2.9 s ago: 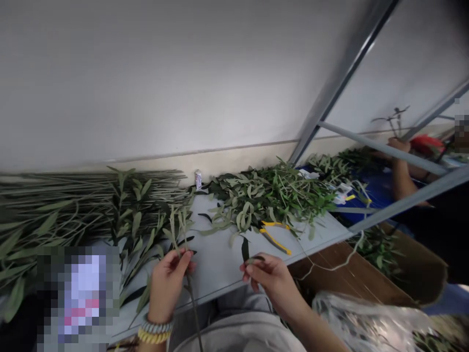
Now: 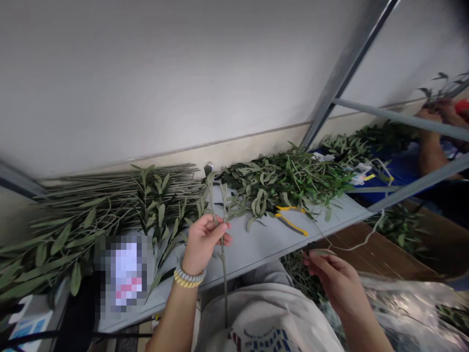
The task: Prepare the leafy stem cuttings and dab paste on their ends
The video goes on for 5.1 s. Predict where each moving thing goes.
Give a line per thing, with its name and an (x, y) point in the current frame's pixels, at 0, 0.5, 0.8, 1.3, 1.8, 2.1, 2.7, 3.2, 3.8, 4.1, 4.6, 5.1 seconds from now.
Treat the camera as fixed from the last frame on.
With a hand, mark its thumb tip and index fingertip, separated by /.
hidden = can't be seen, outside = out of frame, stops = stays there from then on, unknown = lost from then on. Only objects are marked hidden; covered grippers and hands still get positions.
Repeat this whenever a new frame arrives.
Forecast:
long branched green stem: (222, 244) (203, 233) (203, 237) (205, 235) (209, 236) (212, 235) (240, 234) (213, 229) (193, 219) (191, 212) (214, 208) (234, 204)
narrow green leaf sprig: (319, 252) (265, 199) (238, 196) (235, 197) (233, 198) (235, 201) (306, 245) (275, 220) (220, 191) (214, 180) (241, 178) (258, 176)
left hand: (228, 224)/(221, 223) (213, 223)/(205, 226) (213, 228)/(206, 233) (214, 230)/(208, 238) (218, 229)/(213, 237) (217, 231)/(213, 236) (243, 235)/(242, 238) (219, 228)/(214, 233) (199, 217)/(195, 221) (195, 212)/(194, 217) (218, 209)/(215, 214) (240, 202)/(238, 208)
right hand: (308, 253)/(307, 254) (253, 200)/(256, 198) (223, 196)/(230, 195) (219, 199)/(225, 198) (222, 200)/(225, 200) (224, 204)/(226, 202) (298, 244)/(298, 244) (260, 216)/(264, 215) (209, 190)/(215, 193) (201, 181)/(208, 184) (229, 179)/(232, 182) (249, 175)/(253, 180)

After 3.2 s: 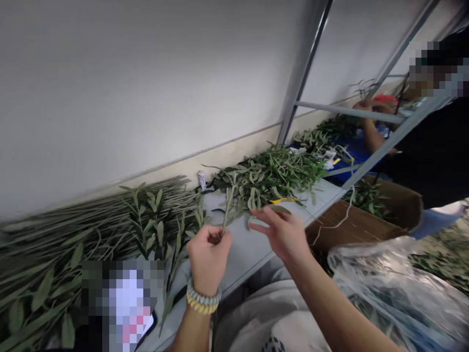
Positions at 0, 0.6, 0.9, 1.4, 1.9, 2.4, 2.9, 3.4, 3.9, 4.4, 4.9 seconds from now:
long branched green stem: (222, 233) (201, 227) (197, 221) (218, 212) (236, 204) (217, 230) (231, 233) (231, 236) (229, 232) (225, 236) (225, 244)
narrow green leaf sprig: (277, 209) (223, 193) (215, 184) (238, 178) (253, 174) (230, 205) (244, 207) (240, 210) (242, 214) stops
left hand: (227, 230)/(223, 236) (206, 223)/(203, 229) (201, 220)/(201, 225) (222, 212)/(221, 217) (241, 201)/(240, 207) (219, 234)/(221, 239) (229, 238)/(234, 239) (229, 242)/(230, 233) (230, 244)/(231, 233) (224, 246)/(227, 237) (226, 246)/(230, 248)
right hand: (264, 209)/(266, 208) (213, 194)/(218, 196) (204, 187)/(209, 189) (228, 180)/(231, 183) (246, 173)/(249, 178) (219, 211)/(227, 211) (231, 211)/(237, 210) (234, 214)/(237, 213) (233, 218)/(239, 219) (228, 221)/(233, 220) (238, 221)/(237, 215)

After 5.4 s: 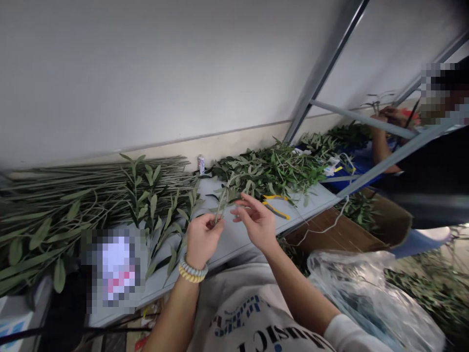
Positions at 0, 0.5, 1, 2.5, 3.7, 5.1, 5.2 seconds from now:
long branched green stem: (215, 221) (209, 222) (208, 224) (201, 185) (203, 188) (193, 217) (197, 211)
narrow green leaf sprig: (240, 202) (231, 202) (222, 201) (212, 171) (218, 171) hidden hidden
left hand: (225, 221)/(223, 227) (220, 214)/(218, 219) (214, 221)/(215, 226) (198, 192)/(202, 189) (201, 197)/(204, 190) (197, 199)/(193, 202) (202, 192)/(198, 195)
right hand: (239, 212)/(241, 197) (280, 238)/(281, 232) (218, 201)/(221, 201) (206, 170)/(212, 175) (210, 173)/(216, 176) (238, 202)/(241, 212) (237, 196)/(241, 208)

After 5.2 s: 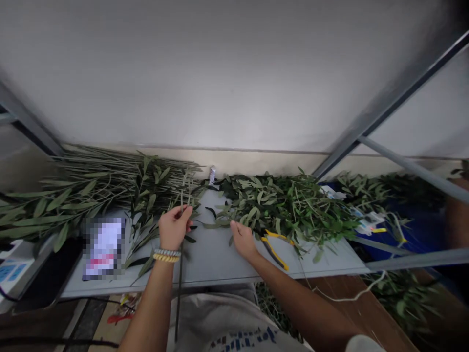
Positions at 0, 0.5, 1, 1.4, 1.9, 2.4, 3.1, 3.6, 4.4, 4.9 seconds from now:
long branched green stem: (182, 225) (198, 227) (193, 231) (198, 233) (205, 231) (208, 224) (228, 221) (227, 225) (224, 226) (226, 228)
small white paste tube: (213, 175) (213, 175) (214, 172) (211, 178) (257, 237) (265, 222) (271, 192) (264, 195) (260, 200) (262, 204)
left hand: (193, 207)/(190, 208) (209, 213)/(202, 209) (200, 223)/(194, 221) (207, 229)/(204, 224) (215, 225)/(206, 217) (218, 217)/(209, 214) (238, 221)/(231, 229) (237, 225)/(232, 234) (234, 228)/(228, 237) (234, 229)/(229, 238)
right hand: (232, 222)/(232, 236) (221, 218)/(216, 208) (211, 186)/(208, 175) (219, 185)/(209, 173) (257, 234)/(254, 222) (264, 220)/(251, 227) (265, 188)/(257, 193) (258, 190)/(252, 196) (254, 195)/(251, 200) (258, 198)/(254, 203)

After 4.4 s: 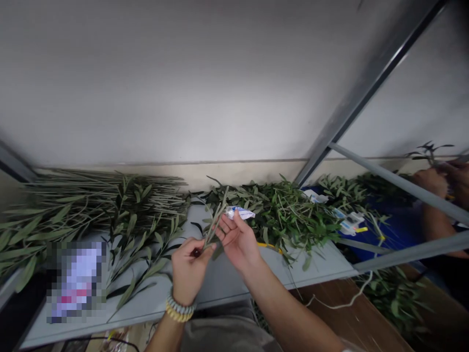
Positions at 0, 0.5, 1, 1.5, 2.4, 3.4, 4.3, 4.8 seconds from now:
long branched green stem: (204, 244) (207, 247) (204, 252) (192, 255) (184, 256) (201, 259) (146, 262) (140, 265)
small white paste tube: (240, 213) (244, 218) (241, 224) (220, 224) (211, 228) (261, 247) (225, 209) (201, 195)
left hand: (214, 245)/(209, 255) (215, 246)/(210, 256) (213, 251)/(208, 261) (201, 255)/(199, 264) (188, 259)/(187, 265) (211, 264)/(199, 273) (159, 257)/(152, 261) (153, 260)/(140, 271)
right hand: (233, 208)/(229, 214) (237, 211)/(232, 218) (235, 216)/(231, 223) (220, 217)/(216, 223) (212, 222)/(206, 228) (254, 240)/(248, 244) (225, 218)/(226, 196) (203, 191)/(206, 185)

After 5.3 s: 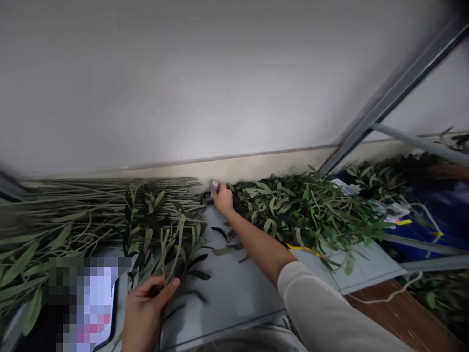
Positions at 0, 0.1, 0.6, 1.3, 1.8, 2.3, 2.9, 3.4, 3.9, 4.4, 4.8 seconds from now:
long branched green stem: (166, 284) (159, 290) (164, 319) (202, 296) (200, 310) (200, 283) (211, 277) (237, 280) (217, 305) (226, 290) (208, 326)
curved dark green leaf: (220, 231) (220, 231) (220, 231) (220, 231) (220, 231) (225, 229) (281, 253) (314, 245) (277, 228) (273, 229) (252, 235)
left hand: (179, 280)/(169, 293) (174, 286)/(164, 302) (179, 316)/(165, 342) (222, 291)/(214, 294) (212, 319)/(202, 300) (217, 287)/(209, 277) (225, 281)/(223, 275) (253, 285)/(247, 280) (227, 312)/(218, 305) (239, 294)/(233, 291) (222, 329)/(216, 327)
right hand: (213, 188)/(215, 186) (212, 187)/(214, 183) (211, 188)/(213, 182) (282, 279)/(277, 268) (222, 243)/(226, 234) (227, 244)/(227, 228) (277, 262)/(264, 264) (300, 260)/(291, 256) (272, 252)/(267, 245) (264, 249)/(266, 250) (250, 256)/(257, 257)

